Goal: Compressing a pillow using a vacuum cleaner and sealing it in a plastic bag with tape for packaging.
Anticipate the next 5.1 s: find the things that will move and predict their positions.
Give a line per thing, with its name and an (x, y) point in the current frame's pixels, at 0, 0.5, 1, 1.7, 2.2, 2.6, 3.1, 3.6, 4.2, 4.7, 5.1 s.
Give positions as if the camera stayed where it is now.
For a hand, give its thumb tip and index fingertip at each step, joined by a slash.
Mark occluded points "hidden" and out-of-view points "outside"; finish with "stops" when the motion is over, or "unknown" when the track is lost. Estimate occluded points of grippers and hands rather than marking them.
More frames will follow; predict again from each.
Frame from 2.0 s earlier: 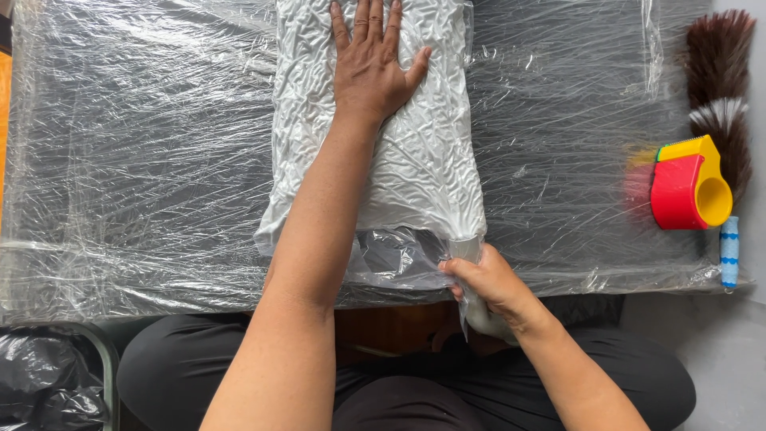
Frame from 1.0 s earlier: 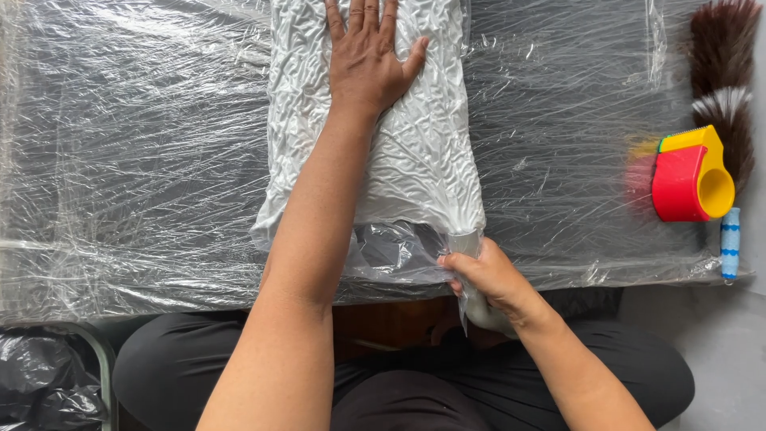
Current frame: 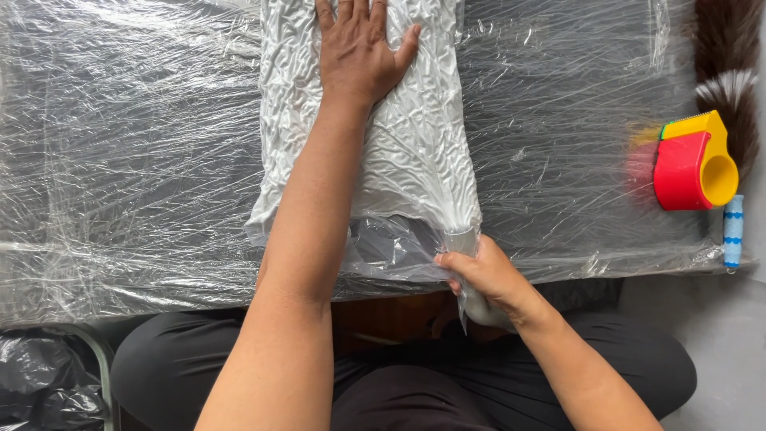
white pillow in clear plastic bag: (363, 103) (363, 104) (362, 105) (361, 105) (361, 97) (358, 92) (360, 87) stops
left hand: (416, 25)/outside (417, 27)/outside (415, 28)/outside (413, 29)/outside (414, 29)/outside (411, 29)/outside (412, 23)/outside (424, 23)/outside outside outside outside

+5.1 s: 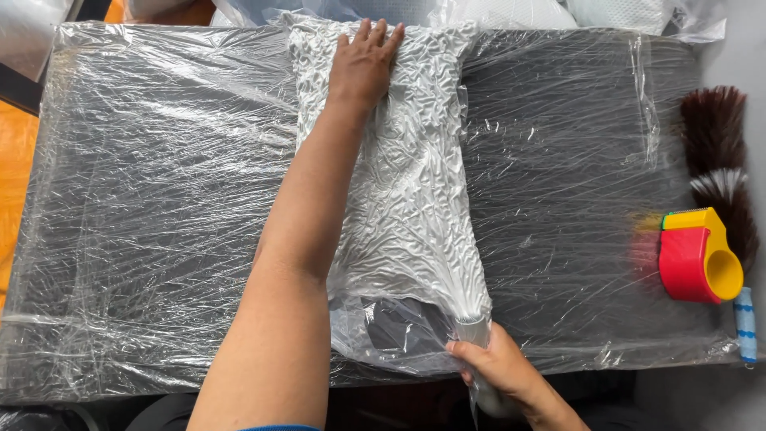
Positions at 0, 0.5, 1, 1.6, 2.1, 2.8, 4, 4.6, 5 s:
white pillow in clear plastic bag: (382, 176) (380, 173) (379, 170) (379, 176) (382, 171) (389, 181) (385, 184) (398, 217) (381, 219)
left hand: (386, 53)/(403, 24) (439, 50)/(393, 15) (456, 43)/(432, 38) (328, 102)/(309, 73) (330, 101)/(311, 73) (328, 174)/(307, 141) (456, 229)/(451, 187) (457, 224)/(454, 185) (448, 226)/(444, 190)

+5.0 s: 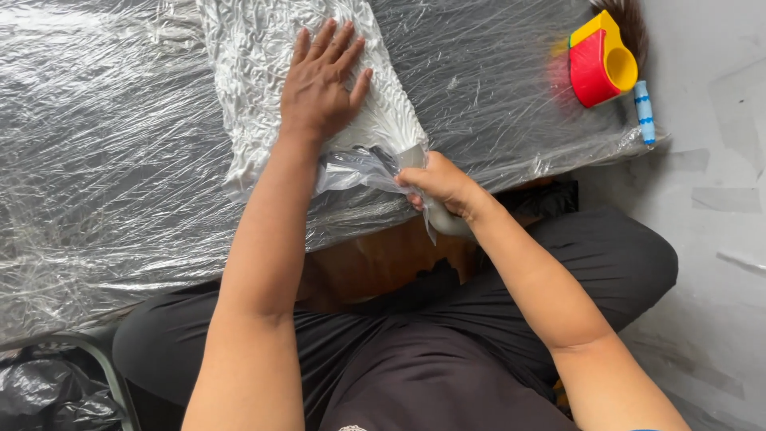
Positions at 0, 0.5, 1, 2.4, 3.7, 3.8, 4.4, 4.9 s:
white pillow in clear plastic bag: (305, 74) (289, 56) (293, 59) (298, 54) (288, 25) (289, 20) (295, 30) (286, 26)
left hand: (369, 68)/(359, 37) (365, 70)/(355, 37) (365, 72)/(355, 40) (366, 74)/(358, 40) outside outside outside outside

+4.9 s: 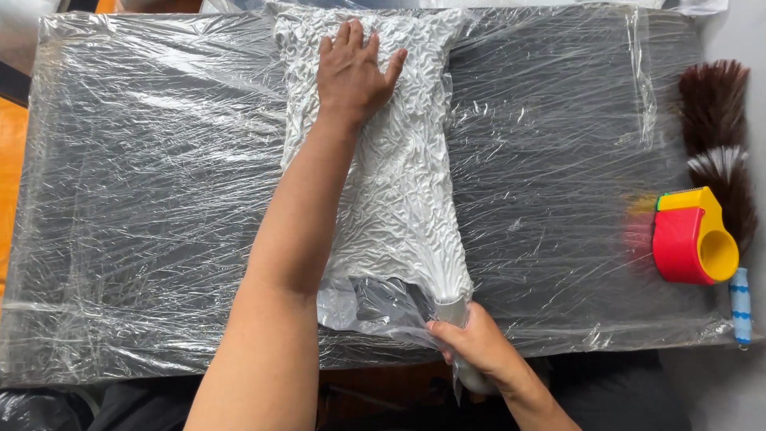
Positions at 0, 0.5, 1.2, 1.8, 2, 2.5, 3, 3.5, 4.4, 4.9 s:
grey vacuum hose with nozzle: (461, 362) (466, 366) (462, 382) (467, 387) (468, 383) (465, 389) (461, 384) (464, 384) (461, 379) (461, 372)
white pillow in clear plastic bag: (369, 162) (377, 167) (364, 198) (370, 202) (371, 200) (365, 209) (365, 205) (365, 199) (381, 175) (377, 172)
left hand: (403, 51)/(373, 33) (367, 135)/(328, 92) (327, 194)/(274, 179) (337, 212)/(294, 220) (338, 211)/(298, 218) (348, 219)/(313, 179) (345, 212)/(311, 171) (369, 178)/(335, 140) (378, 28)/(362, 28) (380, 19)/(360, 18)
right hand: (431, 327)/(435, 332) (440, 328)/(435, 326) (430, 345)/(434, 346) (436, 349)/(439, 350) (438, 347)/(441, 347) (433, 349)/(434, 349) (435, 349)/(432, 344) (437, 347)/(433, 345) (433, 342)/(436, 344) (436, 352)/(438, 351)

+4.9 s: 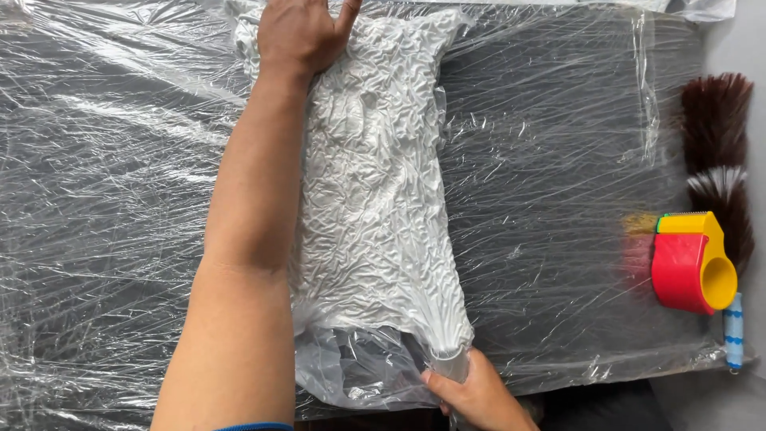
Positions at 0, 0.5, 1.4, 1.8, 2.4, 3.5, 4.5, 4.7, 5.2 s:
grey vacuum hose with nozzle: (455, 401) (453, 400) (466, 399) (468, 397) (478, 408) (476, 400) (476, 415) (476, 416) outside
white pillow in clear plastic bag: (357, 183) (359, 187) (365, 182) (357, 205) (369, 249) (358, 266) (350, 266) (350, 269) (361, 250)
left hand: outside outside/(375, 0) (354, 48)/outside unknown
right hand: (427, 380)/(428, 377) (427, 374)/(429, 373) (434, 369)/(438, 373) (439, 375)/(441, 373) (442, 386)/(451, 398) (446, 389)/(452, 394) (438, 388)/(444, 379) (438, 389)/(443, 381) (448, 372)/(454, 348)

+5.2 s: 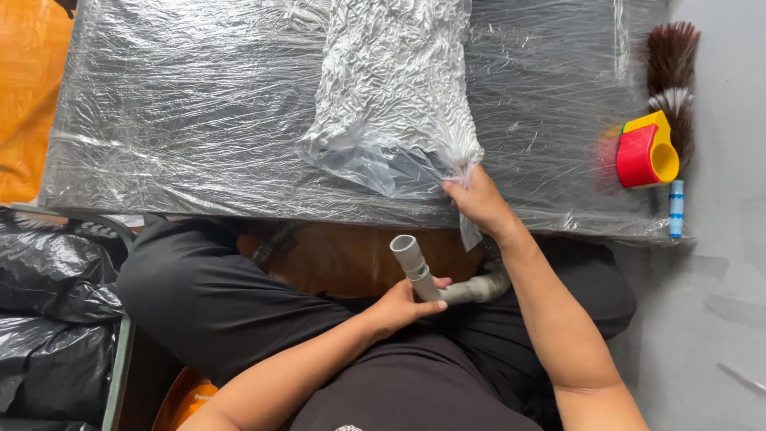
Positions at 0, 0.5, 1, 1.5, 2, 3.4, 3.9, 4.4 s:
grey vacuum hose with nozzle: (429, 290) (386, 288) (375, 272) (400, 252) hidden (449, 255) stops
white pillow in clear plastic bag: (393, 79) (392, 82) (397, 86) (394, 101) (392, 97) (375, 133) (385, 155) (393, 173)
left hand: (446, 309)/(444, 288) (395, 292)/(387, 283) (378, 260)/(372, 265) (398, 237)/(392, 243) (433, 238)/(427, 229) outside outside outside
right hand: (443, 187)/(448, 178) (450, 194)/(468, 190) (456, 192)/(469, 197) (454, 188)/(470, 195) (456, 189)/(470, 194) (449, 183)/(462, 191) unknown

